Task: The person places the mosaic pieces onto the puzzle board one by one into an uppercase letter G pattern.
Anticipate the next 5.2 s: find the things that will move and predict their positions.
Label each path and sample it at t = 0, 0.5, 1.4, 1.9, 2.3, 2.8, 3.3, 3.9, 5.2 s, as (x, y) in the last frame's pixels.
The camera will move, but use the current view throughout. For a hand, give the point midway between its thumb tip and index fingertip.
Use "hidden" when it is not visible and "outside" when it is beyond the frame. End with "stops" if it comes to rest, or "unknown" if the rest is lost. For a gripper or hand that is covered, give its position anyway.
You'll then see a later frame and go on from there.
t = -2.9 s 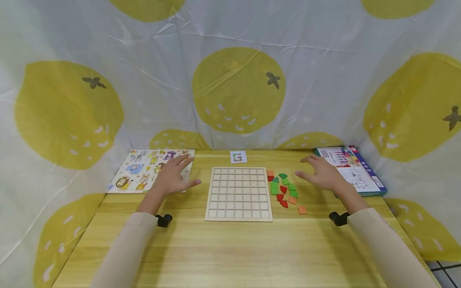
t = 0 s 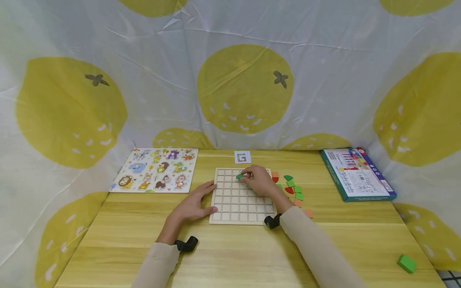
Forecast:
dark green quarter-circle tile: (240, 177) (229, 177) stops
right hand: (235, 177) (224, 178) (224, 178) (234, 177) (257, 177) (273, 184) (277, 186) (279, 187) (271, 181)

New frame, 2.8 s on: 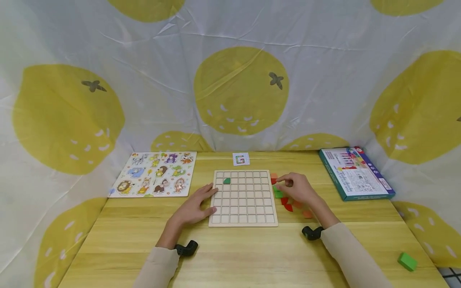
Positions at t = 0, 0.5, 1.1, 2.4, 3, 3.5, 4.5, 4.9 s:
light green square tile: (277, 189) (277, 189) (281, 187) (273, 181) (255, 180) (239, 182) (234, 180) (234, 181)
right hand: (272, 185) (276, 187) (278, 188) (270, 182) (252, 181) (237, 183) (230, 181) (233, 180)

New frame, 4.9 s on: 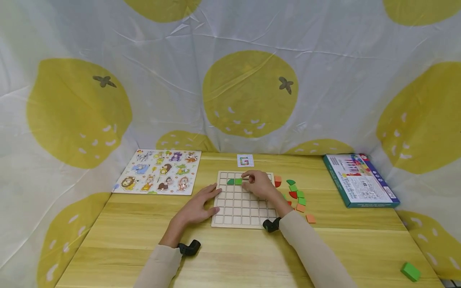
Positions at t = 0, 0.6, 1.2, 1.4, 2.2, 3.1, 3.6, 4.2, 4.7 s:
orange square tile: (278, 178) (278, 178) (278, 178) (278, 178) (281, 179) (279, 178) (268, 176) (253, 181) (247, 182)
right hand: (237, 181) (262, 179) (275, 179) (277, 180) (279, 181) (275, 179) (264, 177) (248, 180) (243, 182)

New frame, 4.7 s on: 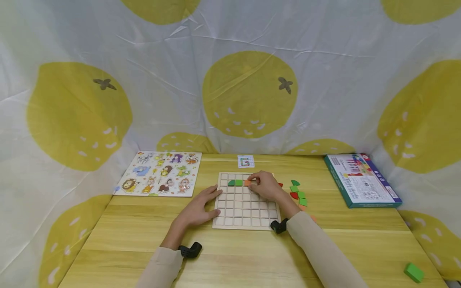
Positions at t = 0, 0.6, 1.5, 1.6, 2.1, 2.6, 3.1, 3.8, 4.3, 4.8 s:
dark green quarter-circle tile: (295, 182) (295, 182) hidden hidden hidden (298, 181) (299, 182) (293, 178) (273, 182) (273, 182)
right hand: (243, 183) (242, 183) (267, 183) (271, 183) (289, 182) (296, 182) (295, 183) (292, 179) (281, 180) (268, 183)

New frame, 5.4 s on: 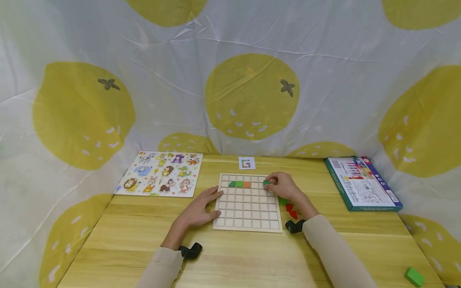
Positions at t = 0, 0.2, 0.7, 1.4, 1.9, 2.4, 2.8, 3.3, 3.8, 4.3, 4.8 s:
dark green quarter-circle tile: (267, 183) (261, 182) (254, 184) stops
light green square tile: (302, 197) (302, 197) (302, 197) (302, 197) (302, 197) (302, 197) (302, 197) (305, 196) (304, 194) (294, 187) (275, 185)
right hand: (261, 185) (255, 185) (249, 186) (253, 184) (276, 186) (294, 191) (301, 195) (303, 197) (301, 195) (291, 190) (271, 187)

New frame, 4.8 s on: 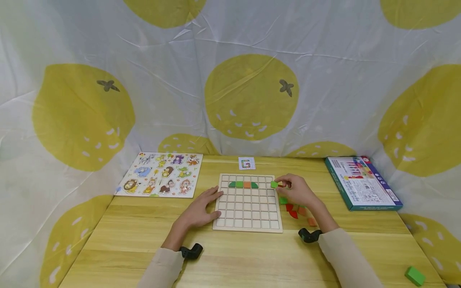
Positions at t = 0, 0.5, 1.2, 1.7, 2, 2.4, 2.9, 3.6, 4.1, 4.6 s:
light green square tile: (274, 185) (252, 186) (234, 191) stops
right hand: (271, 187) (248, 188) (230, 191) (227, 191) (227, 190) (230, 190) (247, 189) (278, 199) (296, 206) (299, 214)

